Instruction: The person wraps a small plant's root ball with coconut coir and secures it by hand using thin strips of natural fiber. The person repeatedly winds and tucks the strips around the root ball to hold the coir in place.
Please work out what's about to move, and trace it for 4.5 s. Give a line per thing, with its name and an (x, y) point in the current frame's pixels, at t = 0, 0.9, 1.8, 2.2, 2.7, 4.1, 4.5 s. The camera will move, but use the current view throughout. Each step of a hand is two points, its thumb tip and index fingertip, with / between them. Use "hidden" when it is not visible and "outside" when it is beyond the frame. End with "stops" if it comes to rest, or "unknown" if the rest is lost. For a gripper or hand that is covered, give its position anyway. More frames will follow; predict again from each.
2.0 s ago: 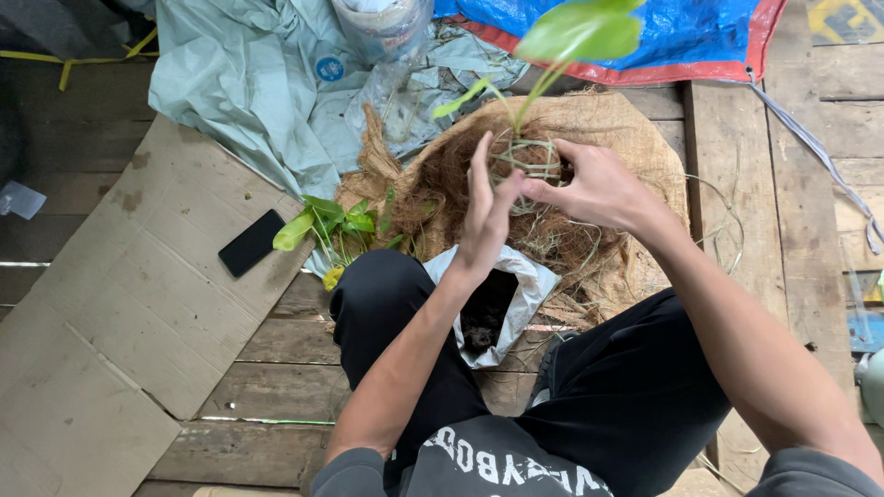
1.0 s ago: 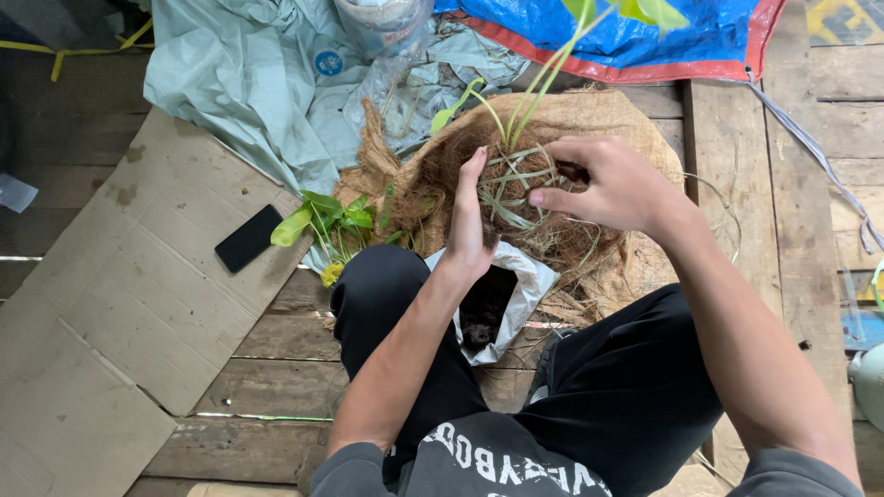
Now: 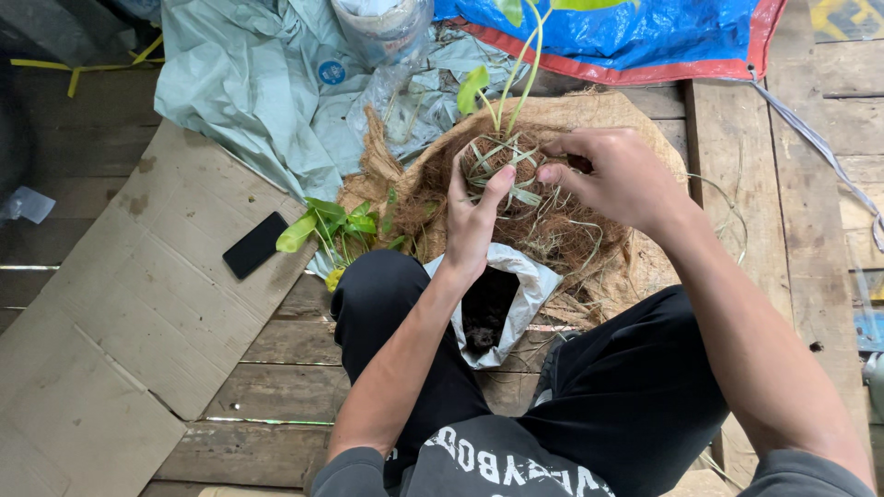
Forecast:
leafy plant with coir-wrapped root ball: (501, 170) (485, 164) (502, 202) (508, 193) (522, 202) (482, 175) (496, 156)
left hand: (506, 174)/(490, 144) (502, 165)/(455, 132) (460, 160)/(517, 163) (463, 166)/(490, 161) (515, 201)/(522, 179) (487, 165)/(458, 144) (484, 172)/(463, 143)
right hand: (537, 176)/(553, 144) (528, 158)/(529, 156) (511, 225)/(519, 173) (530, 207)/(552, 164) (581, 204)/(568, 167) (541, 174)/(544, 168) (510, 201)/(539, 153)

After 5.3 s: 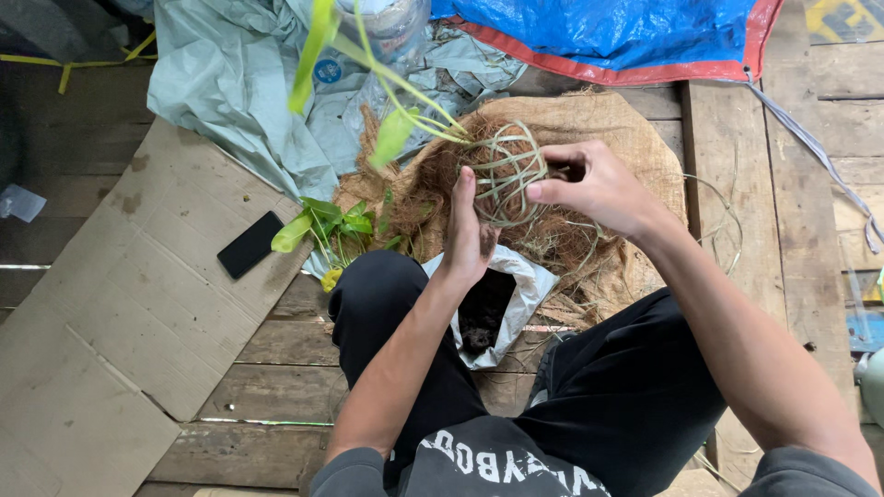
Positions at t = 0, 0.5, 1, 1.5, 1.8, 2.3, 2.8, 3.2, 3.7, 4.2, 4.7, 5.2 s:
leafy plant with coir-wrapped root ball: (506, 175) (480, 168) (490, 163) (498, 171) (491, 172) (486, 161) (512, 174) (493, 168) (461, 154) (475, 158) (501, 156) (528, 167)
left hand: (461, 162)/(494, 155) (469, 173)/(441, 155) (477, 168)/(467, 159) (468, 194)/(453, 141) (492, 200)/(490, 190) (527, 178)/(461, 125) (515, 192)/(500, 145) (504, 175)/(480, 143) (448, 150)/(453, 143) (488, 162)/(453, 137) (524, 177)/(461, 128) (543, 199)/(524, 147)
right hand: (534, 192)/(521, 169) (518, 193)/(522, 185) (517, 184)/(530, 192) (530, 194)/(530, 193) (526, 198)/(524, 200) (537, 162)/(550, 191) (532, 198)/(554, 164) (539, 177)/(541, 167) (534, 192)/(523, 186) (534, 183)/(526, 174) (552, 164)/(555, 159) (533, 161)/(568, 152)

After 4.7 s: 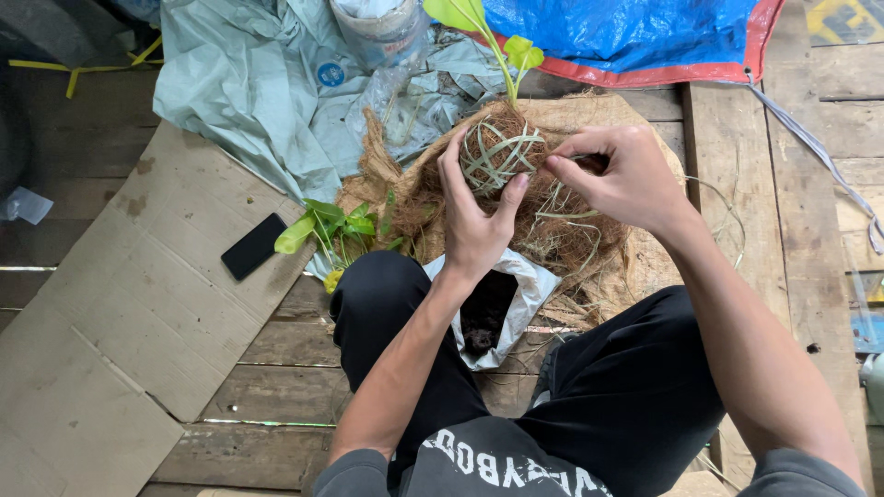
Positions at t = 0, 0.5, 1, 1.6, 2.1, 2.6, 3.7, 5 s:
leafy plant with coir-wrapped root ball: (501, 156) (529, 167) (525, 200) (501, 191) (481, 180) (495, 161) (469, 159) (522, 187)
left hand: (525, 177)/(462, 128) (544, 199)/(525, 146) (485, 178)/(508, 142) (461, 166)/(492, 160) (440, 166)/(464, 153) (488, 177)/(447, 129) (504, 169)/(448, 131) (551, 206)/(516, 155)
right hand: (552, 163)/(556, 159) (534, 161)/(569, 152) (554, 193)/(567, 147) (538, 169)/(537, 147) (510, 199)/(521, 158) (508, 185)/(513, 178) (526, 201)/(522, 192) (543, 160)/(553, 154)

